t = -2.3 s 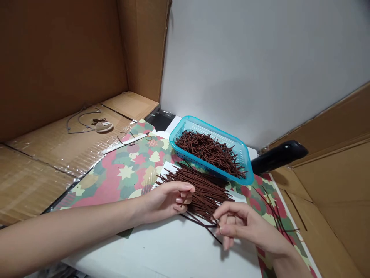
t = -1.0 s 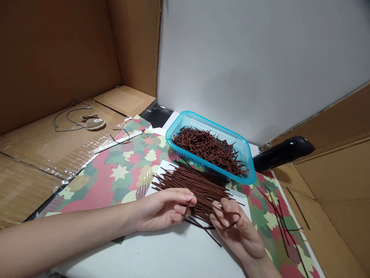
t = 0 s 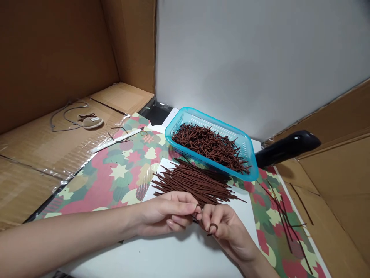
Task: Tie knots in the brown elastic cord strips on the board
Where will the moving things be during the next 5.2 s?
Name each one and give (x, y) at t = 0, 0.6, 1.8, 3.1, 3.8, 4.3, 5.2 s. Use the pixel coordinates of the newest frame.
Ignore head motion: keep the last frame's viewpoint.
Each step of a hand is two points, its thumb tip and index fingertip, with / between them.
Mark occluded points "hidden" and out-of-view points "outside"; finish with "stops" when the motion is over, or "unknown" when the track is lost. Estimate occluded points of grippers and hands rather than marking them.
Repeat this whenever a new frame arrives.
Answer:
brown elastic cord strip: (208, 222) (206, 211) (202, 211) (201, 227) (197, 227) (191, 228) (202, 222)
left hand: (195, 210)/(193, 212) (205, 210)/(200, 209) (201, 208)/(201, 211) (201, 229)/(197, 231) (198, 251)/(201, 225) (194, 236)/(195, 235) (203, 231)/(198, 215)
right hand: (214, 232)/(215, 231) (201, 218)/(207, 209) (203, 209)/(205, 211) (207, 227)/(213, 226) (209, 222)/(216, 224) (203, 226)/(209, 226) (204, 217)/(202, 221)

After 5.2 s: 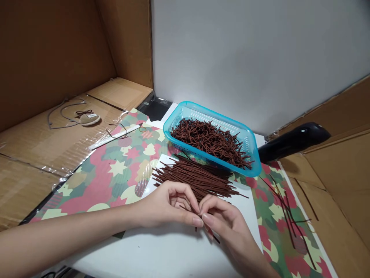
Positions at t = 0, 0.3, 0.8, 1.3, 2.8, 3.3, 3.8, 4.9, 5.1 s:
brown elastic cord strip: (200, 219) (201, 212) (201, 222) (201, 233) (200, 239) hidden hidden hidden hidden
left hand: (201, 229)/(196, 211) (202, 219)/(194, 201) (202, 222)/(199, 204) (199, 233)/(198, 214) (199, 230)/(185, 245) (195, 197)/(178, 222) (191, 204)/(192, 206) (192, 194)/(196, 195) (193, 194)/(193, 197)
right hand: (203, 214)/(201, 217) (204, 208)/(204, 213) (203, 223)/(201, 221) (203, 236)/(201, 229) (198, 242)/(202, 236) (241, 190)/(250, 166) (212, 201)/(209, 205) (222, 197)/(220, 202) (225, 194)/(224, 199)

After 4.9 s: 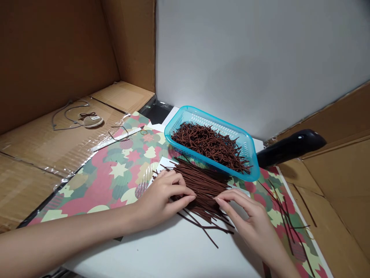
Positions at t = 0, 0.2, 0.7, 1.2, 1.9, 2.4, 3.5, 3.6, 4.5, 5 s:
brown elastic cord strip: hidden hidden (232, 189) (231, 198) (220, 197) (218, 195) (213, 204) (220, 206) (228, 216) (207, 216)
brown elastic cord strip: hidden hidden hidden (187, 160) (197, 203) (192, 149) (207, 186) stops
left hand: (192, 197)/(195, 198) (193, 197)/(193, 200) (192, 191)/(189, 196) (177, 162)/(176, 170) (194, 194)/(192, 202) (179, 157)/(173, 168) (194, 197)/(191, 205) (194, 195)/(189, 203) (194, 208)/(191, 214) (199, 214)/(200, 216)
right hand: (221, 201)/(219, 206) (224, 198)/(223, 203) (244, 186)/(238, 190) (237, 193)/(236, 200) (216, 197)/(210, 195) (215, 194)/(210, 192) (224, 209)/(219, 219) (230, 210)/(224, 219) (252, 225)/(242, 219) (213, 221)/(214, 221)

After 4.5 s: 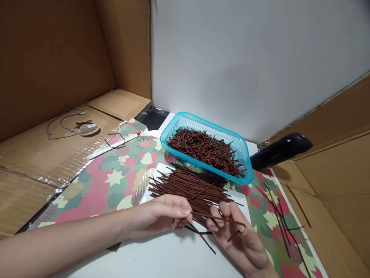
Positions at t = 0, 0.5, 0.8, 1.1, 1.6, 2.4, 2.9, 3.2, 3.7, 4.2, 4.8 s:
brown elastic cord strip: (223, 221) (203, 222) (202, 219) (198, 221) (198, 215) (198, 228) (194, 220) (193, 225) (198, 227) (202, 225) (203, 222)
left hand: (190, 214)/(187, 220) (195, 220)/(197, 223) (198, 217)/(195, 215) (197, 214)/(194, 212) (196, 220)/(197, 220) (198, 230)/(196, 232) (191, 223)/(187, 229) (189, 223)/(186, 230) (192, 226)/(191, 223) (196, 221)/(198, 208) (194, 220)/(205, 219)
right hand: (245, 229)/(237, 224) (209, 226)/(210, 227) (205, 227)/(206, 224) (200, 227)/(204, 225) (198, 219)/(202, 220) (201, 222)/(203, 224) (201, 213)/(197, 213) (195, 222)/(193, 216) (197, 227)/(198, 222) (204, 227)/(207, 226) (208, 218)/(208, 221)

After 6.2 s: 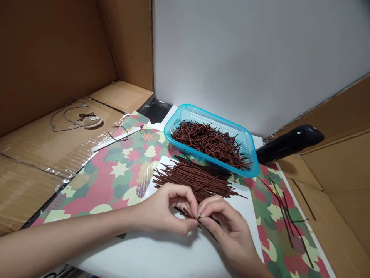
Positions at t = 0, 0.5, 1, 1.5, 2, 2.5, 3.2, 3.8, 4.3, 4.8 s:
brown elastic cord strip: (199, 218) (198, 220) (202, 204) (204, 210) (203, 203) (253, 166) hidden hidden hidden hidden
brown elastic cord strip: (205, 184) (205, 184) (205, 184) (205, 184) (205, 184) (205, 184) (198, 191) (205, 199) (212, 202) (212, 212)
left hand: (196, 229)/(195, 218) (194, 229)/(195, 216) (199, 197)/(194, 203) (199, 202)/(196, 207) (198, 194)/(194, 200) (189, 175)/(192, 190) (189, 192)/(190, 195) (197, 199)/(195, 203) (196, 192)/(188, 201) (196, 193)/(192, 203)
right hand: (203, 216)/(203, 218) (205, 216)/(205, 218) (213, 206)/(214, 207) (208, 217)/(212, 205) (210, 204)/(212, 201) (257, 177)/(261, 172) (212, 197)/(202, 188) (217, 193)/(212, 194) (225, 212)/(225, 217) (225, 217)/(226, 218)

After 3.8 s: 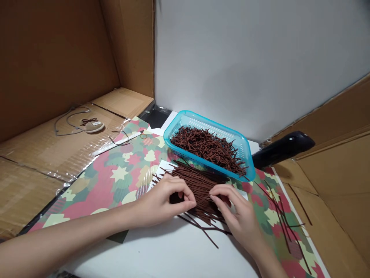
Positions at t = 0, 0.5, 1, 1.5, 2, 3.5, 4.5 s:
brown elastic cord strip: (203, 202) (209, 205) (210, 215) (202, 209) (199, 209) (197, 207) (194, 228)
left hand: (195, 203)/(193, 207) (194, 195)/(186, 203) (194, 196)/(190, 205) (198, 201)/(198, 204) (199, 207)/(199, 201) (195, 208)/(192, 208) (190, 228)/(183, 230)
right hand: (215, 197)/(210, 198) (222, 215)/(222, 220) (222, 219)/(223, 220) (206, 215)/(206, 216) (198, 218)/(202, 212) (204, 209)/(209, 207) (206, 230)/(215, 232)

